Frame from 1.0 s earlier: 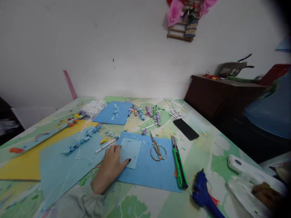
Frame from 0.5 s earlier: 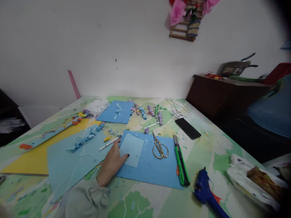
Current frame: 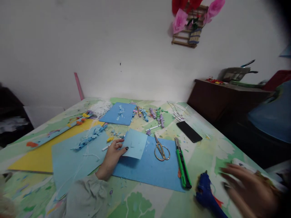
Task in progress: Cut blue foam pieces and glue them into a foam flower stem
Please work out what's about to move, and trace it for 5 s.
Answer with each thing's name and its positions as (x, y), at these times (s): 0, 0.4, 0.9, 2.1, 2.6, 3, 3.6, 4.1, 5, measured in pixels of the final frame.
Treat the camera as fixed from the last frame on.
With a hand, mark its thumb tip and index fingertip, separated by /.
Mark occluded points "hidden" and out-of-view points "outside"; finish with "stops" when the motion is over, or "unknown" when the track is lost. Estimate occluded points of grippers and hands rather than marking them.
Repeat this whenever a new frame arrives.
light blue square sheet: (135, 144) (135, 150) (134, 154) stops
small light blue cutout piece: (133, 145) (136, 145) (137, 150) (134, 154) stops
left hand: (129, 146)/(125, 140) (132, 152)/(127, 145) (128, 152)/(126, 145) (134, 156)/(134, 156) (134, 155)/(133, 156) (135, 155)/(131, 155) (134, 154)/(130, 152) (134, 155)/(132, 153) (134, 155)/(133, 152)

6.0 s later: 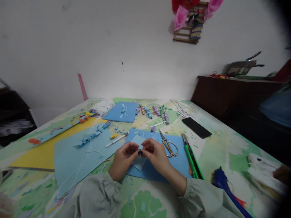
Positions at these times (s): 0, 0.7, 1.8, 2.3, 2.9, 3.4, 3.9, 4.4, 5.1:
gold-handled scissors: (167, 144) (167, 144) (167, 144) (165, 144) (150, 157) (147, 160) stops
left hand: (140, 151)/(139, 148) (140, 149)/(136, 148) (141, 150)/(139, 149) (136, 147)/(134, 145) stops
right hand: (142, 152)/(142, 147) (141, 151)/(141, 153) (148, 147)/(148, 151) (169, 147)/(169, 143) (142, 160)/(151, 159) (138, 166)/(147, 163) stops

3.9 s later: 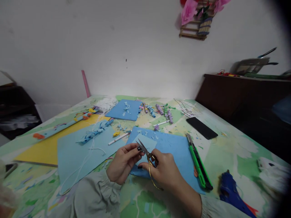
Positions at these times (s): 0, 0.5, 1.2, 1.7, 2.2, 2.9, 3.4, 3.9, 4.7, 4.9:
gold-handled scissors: (151, 159) (150, 159) (151, 159) (151, 159) (151, 158) (156, 155) (154, 157) stops
right hand: (141, 164)/(150, 163) (141, 165)/(149, 163) (142, 166)/(151, 164) (142, 166)/(152, 164) (143, 164)/(152, 164) (146, 157)/(156, 159) (143, 162)/(154, 161) (143, 165)/(153, 163) (144, 162)/(154, 162) (144, 162)/(154, 162)

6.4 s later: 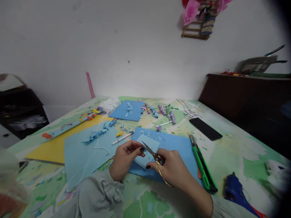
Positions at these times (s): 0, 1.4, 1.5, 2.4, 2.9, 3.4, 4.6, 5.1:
left hand: (145, 148)/(143, 147) (146, 151)/(141, 145) (146, 151)/(141, 144) (143, 148)/(138, 140) stops

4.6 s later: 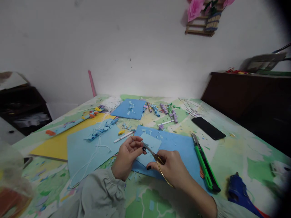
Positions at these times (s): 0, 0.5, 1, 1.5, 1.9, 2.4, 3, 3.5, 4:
gold-handled scissors: (157, 159) (157, 159) (157, 158) (157, 158) (157, 158) (157, 158) (161, 156) (170, 144) (175, 147)
small light blue cutout piece: (145, 146) (145, 146) (144, 145) (143, 145) (143, 144) (143, 144) (143, 144) (145, 147) (152, 154)
left hand: (147, 148)/(142, 140) (145, 146)/(140, 139) (144, 145)/(139, 139) (143, 145)/(138, 138) (143, 144)/(138, 138) (142, 144)/(138, 137) (143, 144)/(138, 137) (146, 146)/(140, 141) (153, 154)/(147, 147)
right hand: (147, 163)/(158, 168) (147, 162)/(159, 167) (147, 163)/(161, 168) (147, 163)/(161, 168) (147, 163)/(160, 168) (147, 164)/(161, 168) (150, 159)/(161, 164) (171, 148)/(171, 148) (153, 156)/(150, 153)

